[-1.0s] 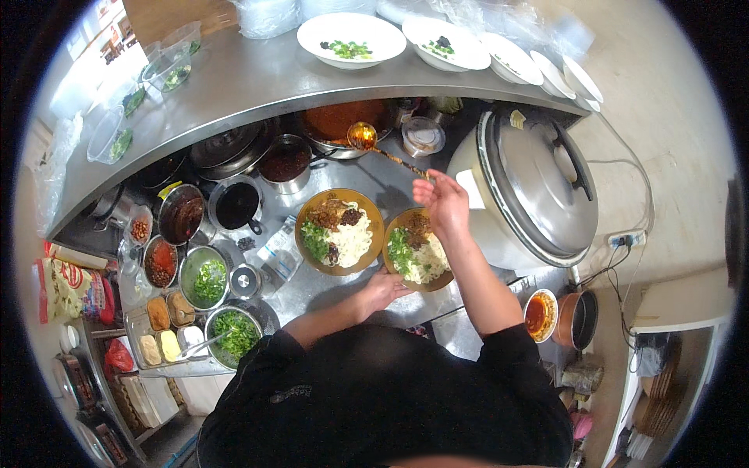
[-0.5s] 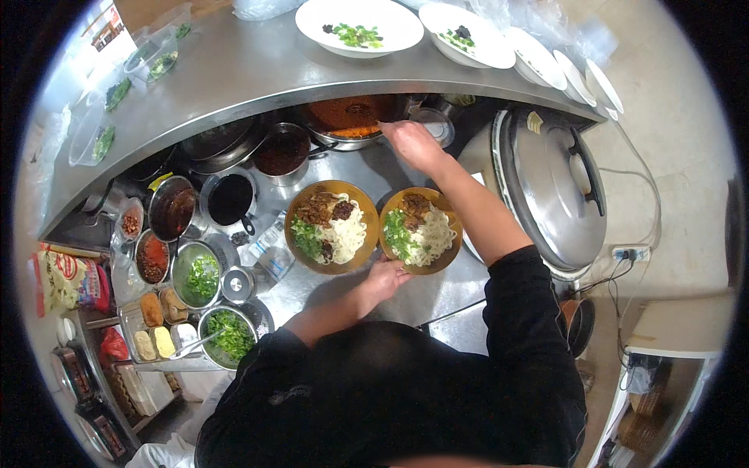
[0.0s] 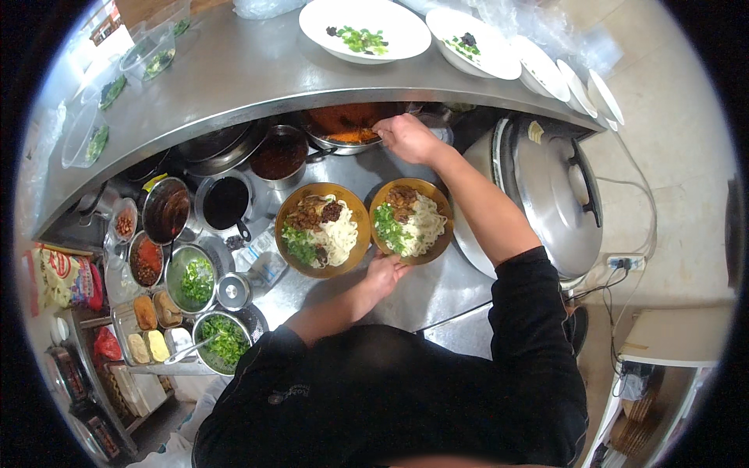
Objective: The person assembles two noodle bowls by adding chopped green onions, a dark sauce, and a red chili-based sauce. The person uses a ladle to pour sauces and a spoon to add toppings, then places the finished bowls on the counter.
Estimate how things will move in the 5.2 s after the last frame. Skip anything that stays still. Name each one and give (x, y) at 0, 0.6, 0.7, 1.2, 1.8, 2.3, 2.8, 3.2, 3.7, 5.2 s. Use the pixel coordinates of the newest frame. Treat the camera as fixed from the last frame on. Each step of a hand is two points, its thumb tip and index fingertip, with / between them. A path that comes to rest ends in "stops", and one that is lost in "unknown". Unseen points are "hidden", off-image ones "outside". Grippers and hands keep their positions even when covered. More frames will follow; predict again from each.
long-handled metal ladle: (365, 126) (367, 137) (365, 139) (370, 126) (381, 139) (441, 219) (443, 222) (442, 208) (425, 166) hidden
brown bowl of noodles: (412, 221) (408, 213) (408, 213) (408, 213) (408, 213) (408, 213) (408, 213) (408, 213) (408, 213) (424, 268)
larger brown bowl of noodles: (323, 229) (323, 229) (323, 229) (323, 229) (323, 229) (323, 229) (323, 229) (323, 229) (323, 229) (331, 281)
left hand: (399, 255)/(396, 243) (394, 258)/(394, 254) (381, 269)/(385, 267) (309, 302)/(321, 287) (309, 303)/(321, 288) (315, 309)/(327, 294) unknown
right hand: (385, 133)/(387, 137) (412, 147)/(402, 145) (412, 149)/(401, 147) (412, 134)/(403, 131) (436, 150)/(428, 142) (463, 235)/(458, 226) (451, 250)/(452, 237) (447, 252)/(451, 238) (463, 212)/(455, 201) (411, 289)/(414, 279)

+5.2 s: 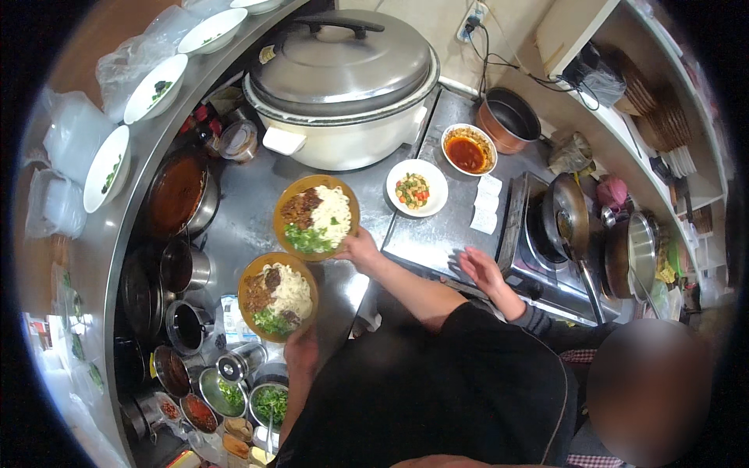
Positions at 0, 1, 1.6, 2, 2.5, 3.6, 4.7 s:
brown bowl of noodles: (316, 216) (326, 228) stops
white bowl for diced vegetables: (417, 188) (384, 189) (364, 184) (371, 182) (388, 177) (300, 248) (328, 222)
left hand: (300, 330)/(298, 314) (301, 346)/(307, 327) (293, 342)/(297, 323) (289, 337)/(295, 319) (290, 338)/(294, 322) (294, 367)/(293, 355) (301, 357)/(301, 344)
right hand: (340, 237)/(340, 227) (412, 200)/(411, 201) (392, 190)/(391, 182) (400, 189)/(399, 183) (413, 190)/(411, 193) (329, 245)/(323, 230) (365, 223)/(355, 204)

